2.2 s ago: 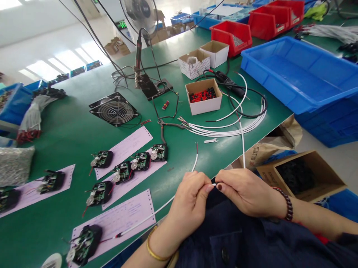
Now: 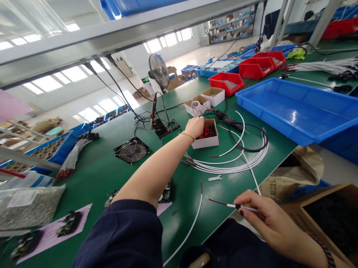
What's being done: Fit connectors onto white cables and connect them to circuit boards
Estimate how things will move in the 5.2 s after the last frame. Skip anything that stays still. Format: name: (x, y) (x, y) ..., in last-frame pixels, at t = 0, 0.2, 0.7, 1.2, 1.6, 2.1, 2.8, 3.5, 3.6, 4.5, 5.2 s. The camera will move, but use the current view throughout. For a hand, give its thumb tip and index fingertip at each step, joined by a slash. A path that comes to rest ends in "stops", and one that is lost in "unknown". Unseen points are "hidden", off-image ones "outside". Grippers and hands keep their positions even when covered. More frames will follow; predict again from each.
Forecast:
white cable: (259, 191) (258, 191) (249, 202) (238, 214) (235, 220) (241, 222) (238, 227) (237, 229) (237, 231) (240, 231) (240, 228)
small black connector: (238, 206) (240, 209) (237, 224) (233, 241) (227, 247) (216, 255) (220, 265) (221, 267) (221, 267) (222, 267) (218, 264)
small red connector: hidden hidden hidden (184, 260) (184, 262) (203, 263) outside outside outside outside outside
left hand: (205, 128)/(202, 125) (202, 128)/(203, 130) (178, 249)/(184, 252) (184, 264)/(182, 261) (184, 264)/(184, 264) (201, 264)/(203, 267) outside outside outside outside outside

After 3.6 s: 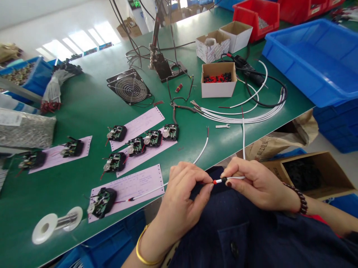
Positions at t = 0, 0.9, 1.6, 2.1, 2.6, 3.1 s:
white cable: (244, 156) (246, 158) (246, 156) (206, 162) (193, 171) (151, 148)
small black connector: (224, 179) (223, 180) (220, 179) (150, 188) (146, 183) (108, 180)
small red connector: (215, 182) (217, 181) (216, 180) (136, 196) (125, 193) (102, 182)
left hand: (207, 182)/(210, 187) (211, 182)/(214, 187) (212, 180)/(215, 185) (129, 195)/(133, 201) (95, 202)/(108, 200) outside
right hand: (228, 180)/(224, 183) (227, 179)/(225, 181) (224, 180)/(220, 182) (216, 161)/(211, 159) (208, 163)/(203, 164) (160, 144)/(165, 140)

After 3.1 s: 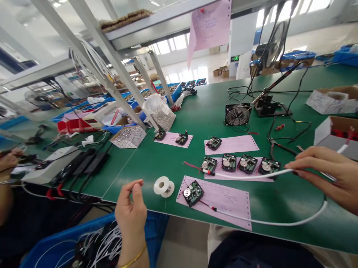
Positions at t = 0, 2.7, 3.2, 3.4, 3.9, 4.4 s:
white cable: (282, 172) (264, 139) stops
small black connector: (213, 173) hidden (220, 131) (220, 131) hidden hidden
right hand: (298, 174)/(287, 170) outside (330, 168)/(330, 170) (347, 165)/(347, 168) outside outside

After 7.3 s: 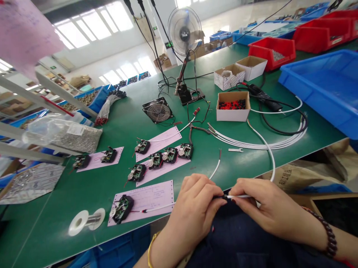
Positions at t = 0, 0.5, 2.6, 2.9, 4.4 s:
white cable: (273, 176) (272, 176) hidden (277, 161) (268, 170)
small black connector: (225, 197) (222, 191) hidden (253, 179) (240, 188)
small red connector: hidden hidden hidden (203, 173) (201, 189)
left hand: (222, 197)/(221, 198) (219, 191)/(218, 193) (203, 168)/(202, 165) (199, 177)/(204, 177) (196, 189)/(200, 188)

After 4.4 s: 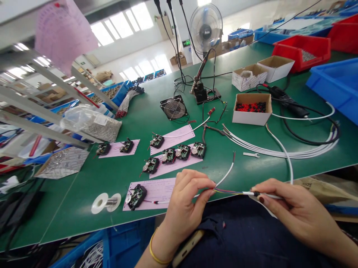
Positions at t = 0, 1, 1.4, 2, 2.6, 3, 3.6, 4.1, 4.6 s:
white cable: (291, 179) (291, 181) (292, 180) (292, 184) (285, 185) (279, 185) (277, 185) (275, 185) (265, 183)
small black connector: (256, 194) (251, 196) (253, 193) (243, 195) (239, 198) (237, 199) (236, 198) (233, 202) (202, 188)
small red connector: (215, 188) (215, 188) (215, 192) (225, 195) (229, 198) (227, 198) (226, 200) (230, 203) (198, 190)
left hand: (210, 188)/(215, 187) (209, 188)/(215, 189) (213, 192)/(216, 192) (219, 194)/(226, 195) (222, 199)/(226, 203) (224, 198)/(228, 202) (220, 200)/(224, 204) (224, 210)/(225, 206) (194, 190)/(195, 195)
right hand: (260, 196)/(252, 196) (254, 198)/(248, 201) (255, 195)/(250, 198) (247, 198)/(242, 200) (242, 199)/(238, 203) (241, 199)/(239, 207) (237, 198)/(239, 208) (237, 200)/(240, 212) (250, 184)/(241, 188)

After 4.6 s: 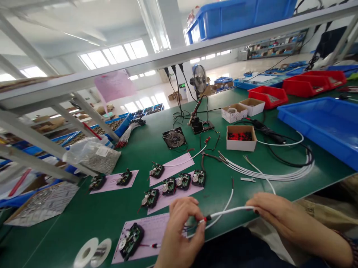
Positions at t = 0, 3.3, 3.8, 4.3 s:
white cable: (266, 206) (183, 186) (190, 187) (172, 173)
small black connector: (209, 217) (144, 199) (150, 197) (132, 189)
small red connector: (205, 220) (140, 200) (146, 197) (128, 191)
right hand: (253, 210)/(246, 215) (175, 190)/(177, 189) (175, 188)/(177, 191) (162, 177)/(163, 182)

